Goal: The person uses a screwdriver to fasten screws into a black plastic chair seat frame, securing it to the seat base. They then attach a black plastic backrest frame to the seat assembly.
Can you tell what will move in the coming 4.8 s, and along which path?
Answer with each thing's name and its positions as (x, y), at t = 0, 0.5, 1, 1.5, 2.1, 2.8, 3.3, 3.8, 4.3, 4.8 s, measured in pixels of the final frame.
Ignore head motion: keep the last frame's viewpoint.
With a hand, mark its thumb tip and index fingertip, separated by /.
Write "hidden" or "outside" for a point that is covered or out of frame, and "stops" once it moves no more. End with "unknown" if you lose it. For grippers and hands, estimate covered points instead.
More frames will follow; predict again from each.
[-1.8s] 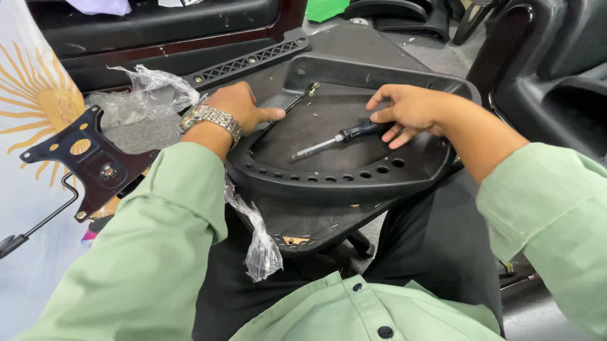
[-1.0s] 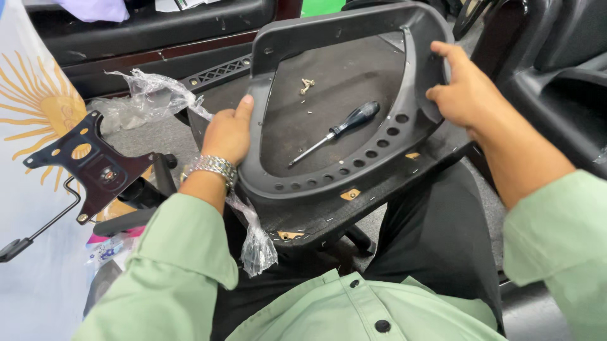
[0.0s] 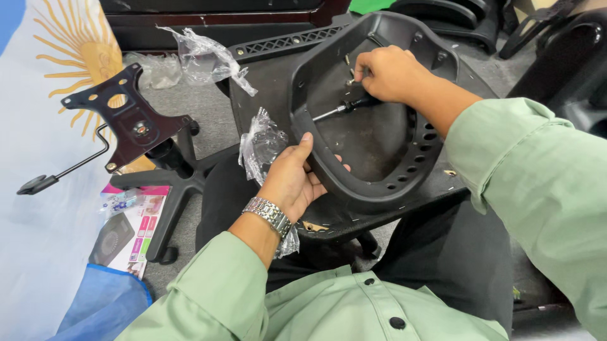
black plastic armrest frame: (417, 172) (417, 173) (415, 170) (420, 160) (412, 164) (409, 174) (406, 175) (405, 175) (406, 174) (411, 172)
small metal screw: hidden (350, 93) (347, 89) hidden hidden hidden (323, 145) (322, 147) (321, 146) hidden
left hand: (305, 132)/(325, 150) (304, 133)/(323, 148) (304, 130)/(326, 148) (314, 131)/(335, 144) (309, 132)/(329, 144) (309, 132)/(326, 145) (306, 131)/(326, 145) (307, 132)/(327, 145) (315, 142)/(324, 148) (318, 139)/(324, 148)
right hand: (369, 80)/(362, 78) (357, 104)/(352, 98) (351, 77)/(356, 73) (334, 145)/(333, 142) (326, 147)/(325, 151) (323, 142)/(322, 148) (323, 138)/(323, 144) (320, 144)/(321, 146) (329, 127)/(336, 134) (381, 126)/(385, 106)

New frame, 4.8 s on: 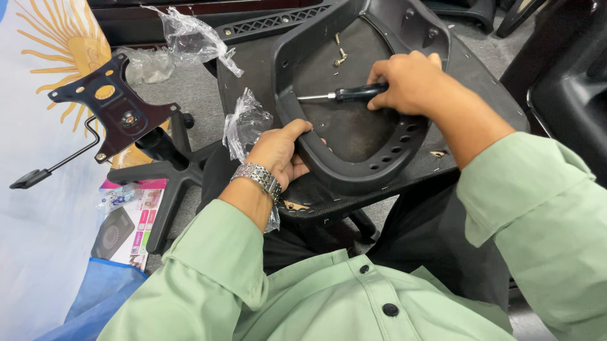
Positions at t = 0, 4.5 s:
black-handled screwdriver: (345, 94) (328, 72)
right hand: (372, 108)/(376, 89) (345, 4)/(313, 1)

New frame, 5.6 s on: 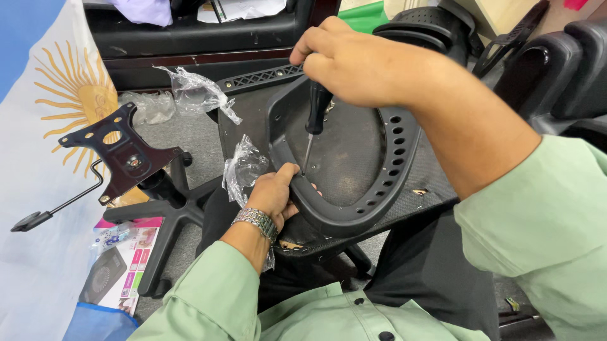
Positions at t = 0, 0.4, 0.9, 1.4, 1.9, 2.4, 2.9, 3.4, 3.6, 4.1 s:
black plastic armrest frame: (389, 191) (389, 194) (389, 197) (391, 199) (391, 198) (391, 196) (389, 196) (398, 196) (402, 196) (405, 200)
black-handled screwdriver: (315, 123) (319, 123) (322, 122) (317, 121) (318, 120) (319, 120) (313, 122) (376, 79) (357, 130) (339, 144)
left hand: (295, 164)/(305, 176) (296, 164)/(305, 176) (297, 164)/(303, 176) (298, 166)/(306, 179) (297, 166)/(306, 179) (296, 163)/(309, 178) (292, 160)/(310, 179) (303, 168)/(308, 173) (308, 167)/(310, 171) (304, 164)/(295, 160)
right hand: (310, 63)/(297, 57) (309, 73)/(332, 78) (321, 75)/(339, 76) (313, 82)/(312, 78) (317, 80)/(294, 63) (315, 79)/(327, 73) (306, 87)/(304, 81) (398, 52)/(412, 54) (378, 130)/(397, 126) (341, 120)/(336, 113)

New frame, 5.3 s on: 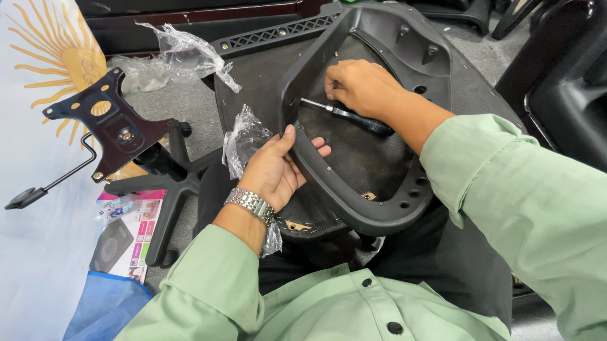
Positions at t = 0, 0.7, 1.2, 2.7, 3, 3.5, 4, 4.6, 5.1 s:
black plastic armrest frame: (420, 194) (418, 196) (417, 201) (427, 201) (428, 205) (426, 200) (424, 198) (434, 189) (429, 199)
small metal screw: hidden (293, 107) (301, 125) hidden hidden (310, 126) hidden hidden hidden
left hand: (290, 126)/(301, 134) (290, 126)/(307, 132) (292, 128)/(308, 131) (297, 127)/(312, 132) (298, 128)/(312, 132) (293, 122)/(314, 129) (295, 124)/(311, 129) (305, 131)/(312, 134) (306, 131)/(307, 132)
right hand: (333, 94)/(335, 90) (299, 108)/(305, 111) (305, 118)/(311, 131) (308, 128)/(305, 128) (309, 125)/(308, 130) (312, 118)/(311, 125) (305, 117)/(305, 124) (334, 135)/(336, 140) (391, 207)/(388, 206)

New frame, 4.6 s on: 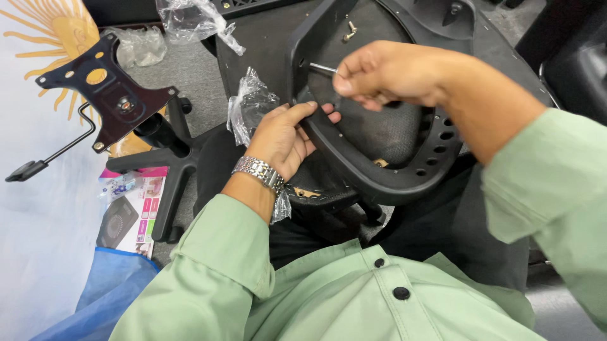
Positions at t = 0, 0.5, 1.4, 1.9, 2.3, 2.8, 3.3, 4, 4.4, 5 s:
black plastic armrest frame: (444, 154) (438, 165) (435, 150) (428, 128) (417, 125) (418, 119) (416, 112) (414, 101) stops
black-handled screwdriver: (327, 70) (327, 70) (327, 70) (327, 70) (327, 70) (327, 70) (357, 74) (379, 6) outside (372, 26)
small metal screw: hidden hidden hidden (359, 129) (353, 129) (347, 121) hidden hidden hidden (332, 117)
left hand: (307, 99)/(315, 102) (309, 99)/(310, 101) (300, 87)/(309, 91) (318, 93)/(340, 107) (334, 112)/(345, 126) (330, 103)/(337, 112) (324, 98)/(325, 102) (320, 103)/(315, 103) stops
right hand: (339, 100)/(341, 107) (401, 172)/(396, 172) (387, 161)/(393, 164) (371, 135)/(376, 142) (356, 130)/(361, 133) (349, 121)/(356, 118) (377, 94)/(376, 62) outside outside outside

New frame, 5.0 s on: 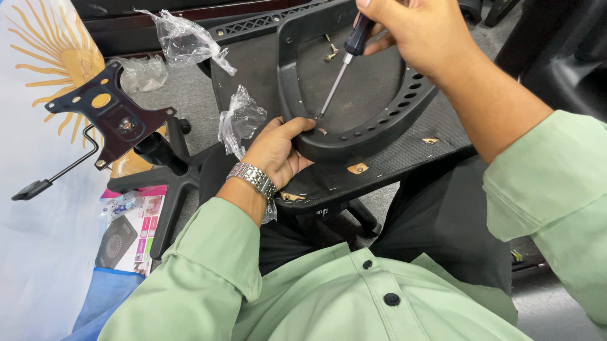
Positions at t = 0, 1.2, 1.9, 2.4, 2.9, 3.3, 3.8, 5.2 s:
black-handled screwdriver: (352, 49) (345, 62) (338, 63) (321, 67) (324, 67) (326, 63) (312, 68) (309, 71)
left hand: (311, 119)/(309, 119) (318, 122)/(308, 119) (322, 129)/(299, 118) (320, 128)/(299, 117) (316, 125)/(298, 117) (315, 125)/(298, 117) (313, 126)/(297, 117) (310, 131)/(296, 123)
right hand: (367, 1)/(364, 8) (345, 12)/(344, 28) (334, 15)/(337, 30) (298, 44)/(341, 36) (298, 2)/(306, 12) (298, 1)/(303, 7) (287, 22)/(267, 13) (282, 23)/(271, 14)

